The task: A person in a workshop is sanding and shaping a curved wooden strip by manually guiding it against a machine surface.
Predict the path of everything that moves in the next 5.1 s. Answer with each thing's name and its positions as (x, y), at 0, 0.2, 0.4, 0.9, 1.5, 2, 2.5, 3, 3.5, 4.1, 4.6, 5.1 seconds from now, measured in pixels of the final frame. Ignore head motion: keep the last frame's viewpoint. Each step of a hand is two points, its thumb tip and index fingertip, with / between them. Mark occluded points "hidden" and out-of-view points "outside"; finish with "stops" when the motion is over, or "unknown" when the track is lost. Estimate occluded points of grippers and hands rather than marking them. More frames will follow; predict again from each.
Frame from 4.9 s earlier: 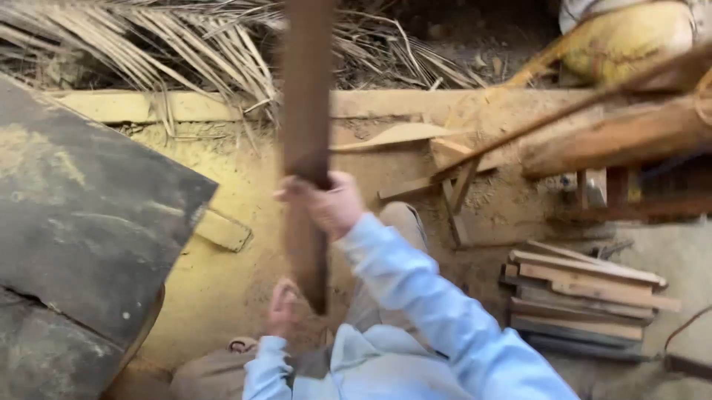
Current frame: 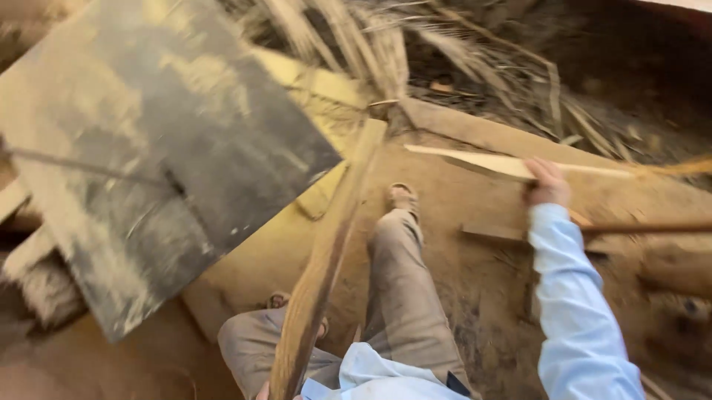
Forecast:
long two-tone wooden plank with curved markings: hidden (330, 273) (345, 261) (322, 279) (298, 282) (325, 250) (330, 250) (323, 255) (370, 119) (369, 194) (334, 232) (299, 175)
thin pale curved wooden template: (506, 167) (520, 190) (474, 204) stops
right hand: (529, 184)/(525, 161) (524, 203)/(525, 172) (435, 222)/(434, 206) (332, 300)/(326, 288) (340, 256)/(345, 252) (384, 202)/(385, 204) (353, 242)/(352, 237) (340, 257)/(335, 249) (378, 72)/(396, 66) (341, 189)/(338, 176) (297, 275)/(282, 235) (278, 219)/(259, 188)

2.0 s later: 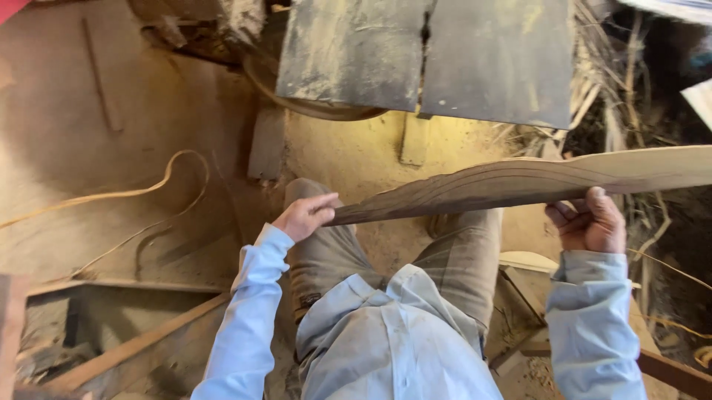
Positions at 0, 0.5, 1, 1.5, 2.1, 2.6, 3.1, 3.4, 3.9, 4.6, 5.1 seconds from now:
long two-tone wooden plank with curved markings: (523, 181) (494, 187) (478, 186) (633, 124) (638, 170) (555, 174) (536, 114) (529, 84) (525, 71) (526, 60) (527, 54)
left hand: (331, 211)/(337, 195) (303, 230)/(309, 217) (286, 221)/(290, 207) (415, 263)/(423, 242) (398, 223)/(405, 211) (384, 144)/(390, 120) (383, 106)/(381, 82) (378, 83)/(373, 61) (378, 63)/(375, 42) (380, 52)/(376, 31) (379, 48)/(376, 26)
right hand: (593, 190)/(585, 192) (526, 197)/(520, 194) (507, 197)/(501, 190) (706, 95)/(696, 106) (626, 148)/(625, 137) (493, 179)/(501, 141) (478, 130)/(492, 95) (469, 101)/(481, 70) (467, 86)/(483, 53) (467, 73)/(484, 42) (467, 68)/(483, 37)

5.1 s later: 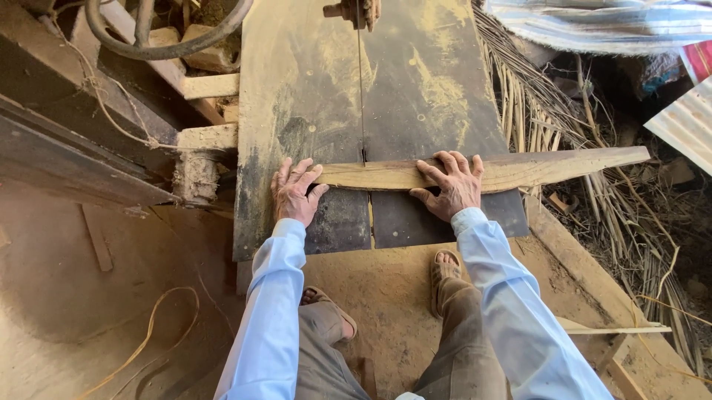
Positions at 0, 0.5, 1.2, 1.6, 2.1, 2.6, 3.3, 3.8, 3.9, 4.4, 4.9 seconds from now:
long two-tone wooden plank with curved markings: (465, 172) (464, 166) (462, 156) (505, 160) (551, 250) (464, 355) (421, 353) (409, 345) (406, 334) (394, 298) (376, 276)
short wooden offcut: hidden hidden (325, 161) (318, 168) (527, 371) hidden hidden hidden hidden outside outside
left hand: (327, 187)/(320, 169) (327, 179)/(320, 162) (326, 169)/(318, 153) (311, 183)/(307, 168) outside/(505, 365) outside outside outside outside (338, 289)/(350, 278) (341, 175)/(338, 157)
right hand: (412, 193)/(419, 165) (411, 186)/(418, 157) (410, 174)/(416, 147) (422, 169)/(423, 141) (512, 212)/(548, 162) (403, 261)/(435, 211) (423, 329)/(415, 325) (409, 330)/(399, 317) (406, 324)/(402, 305) (420, 380)/(431, 316) (384, 359)/(412, 303)

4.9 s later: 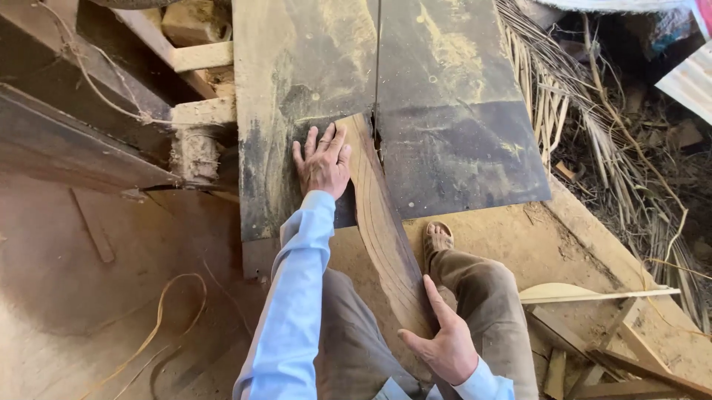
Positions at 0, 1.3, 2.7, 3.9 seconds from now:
long two-tone wooden plank with curved markings: (389, 250) (383, 236) (398, 230) (411, 233)
left hand: (347, 147)/(343, 127) (350, 134)/(347, 115) stops
right hand: (402, 334)/(428, 276) (389, 323)/(422, 270) (421, 323)/(446, 269) (463, 344)/(476, 297)

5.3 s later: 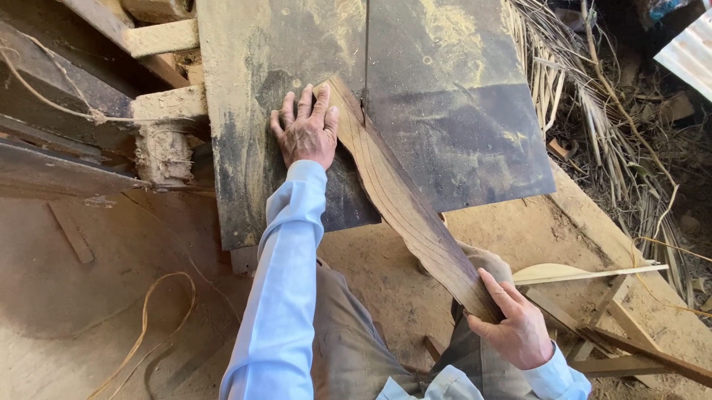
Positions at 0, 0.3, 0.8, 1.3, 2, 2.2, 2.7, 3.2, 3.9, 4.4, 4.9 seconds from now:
long two-tone wooden plank with curved markings: (412, 213) (411, 211) (410, 203) (409, 201) (406, 192) (406, 191) (406, 190) (401, 182) (397, 180) (404, 190) (403, 195)
left hand: (335, 110)/(326, 88) (335, 106)/(326, 85) (334, 99)/(325, 80) (335, 96)/(325, 76) (333, 87)/(326, 68) (334, 85)/(325, 66) (333, 85)/(324, 66) (330, 78)/(323, 59) (364, 173)/(353, 147) (399, 212)/(375, 181) (401, 222)/(376, 190)
right hand: (472, 320)/(482, 272) (471, 316)/(481, 269) (469, 310)/(479, 263) (461, 312)/(474, 265) (457, 305)/(470, 257) (456, 302)/(469, 255) (457, 299)/(470, 254) (452, 294)/(465, 248) (447, 286)/(461, 241) (462, 294)/(474, 253) (463, 308)/(474, 265)

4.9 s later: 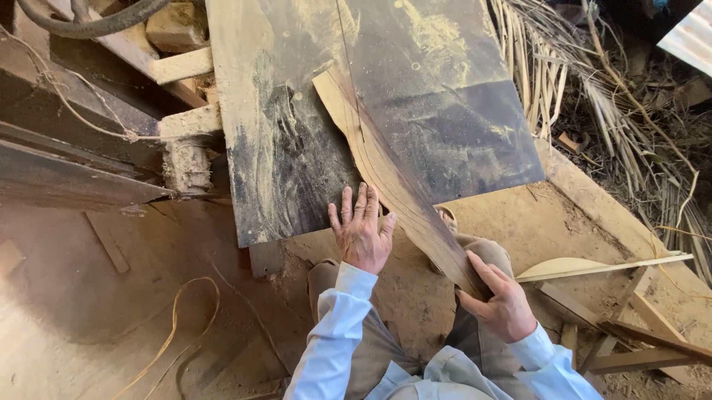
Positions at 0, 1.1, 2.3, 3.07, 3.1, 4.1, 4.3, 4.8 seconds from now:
long two-tone wooden plank with curved markings: (397, 189) (392, 179) (389, 172) (384, 164) (384, 164) (377, 158) stops
left hand: (395, 213)/(371, 186) (386, 199)/(367, 173) (381, 192)/(363, 165) (376, 187)/(359, 158) (375, 187)/(359, 159) (371, 181)/(356, 155) (383, 213)/(371, 189) (413, 259)/(397, 240)
right hand: (461, 293)/(469, 252) (450, 279)/(459, 238) (439, 274)/(452, 235) (428, 272)/(442, 234) (427, 272)/(442, 234) (418, 266)/(435, 229) (417, 266)/(434, 229) (411, 264)/(430, 227)

